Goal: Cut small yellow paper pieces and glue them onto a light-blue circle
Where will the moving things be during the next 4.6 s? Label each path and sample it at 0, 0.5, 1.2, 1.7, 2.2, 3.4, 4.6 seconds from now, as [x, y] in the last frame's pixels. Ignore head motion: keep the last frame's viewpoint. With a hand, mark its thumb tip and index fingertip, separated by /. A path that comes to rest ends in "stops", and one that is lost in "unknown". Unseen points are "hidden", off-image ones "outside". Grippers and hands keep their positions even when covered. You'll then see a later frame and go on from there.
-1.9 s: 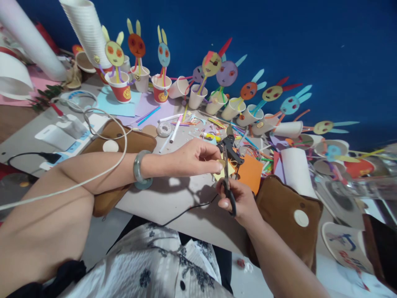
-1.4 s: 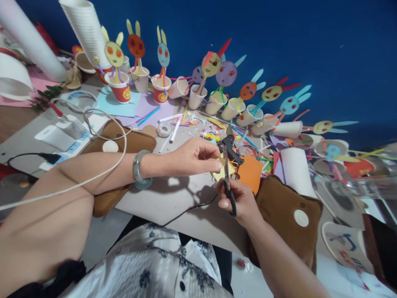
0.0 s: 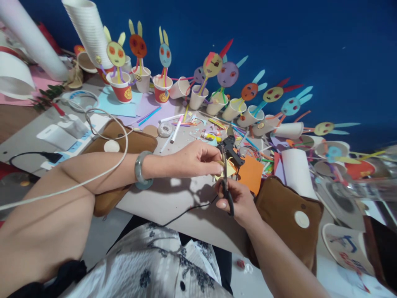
left hand: [219, 170]/[212, 172] [221, 168]/[213, 170] [223, 167]/[214, 168] [224, 166]/[213, 167] [225, 164]/[217, 169] [223, 166]/[214, 168] [232, 168]/[216, 167]

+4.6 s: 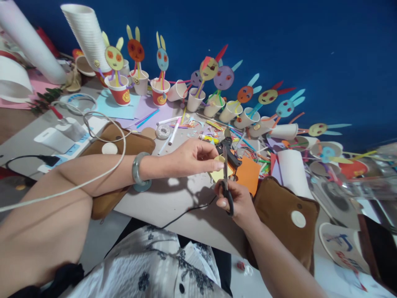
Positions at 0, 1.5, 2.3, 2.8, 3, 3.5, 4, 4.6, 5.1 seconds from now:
left hand: [228, 169]/[213, 168] [221, 168]/[209, 169] [220, 167]/[208, 168] [220, 166]/[211, 169] [219, 164]/[211, 168] [217, 168]/[211, 171] [217, 168]/[209, 170] [232, 164]/[214, 166] [219, 163]/[214, 168]

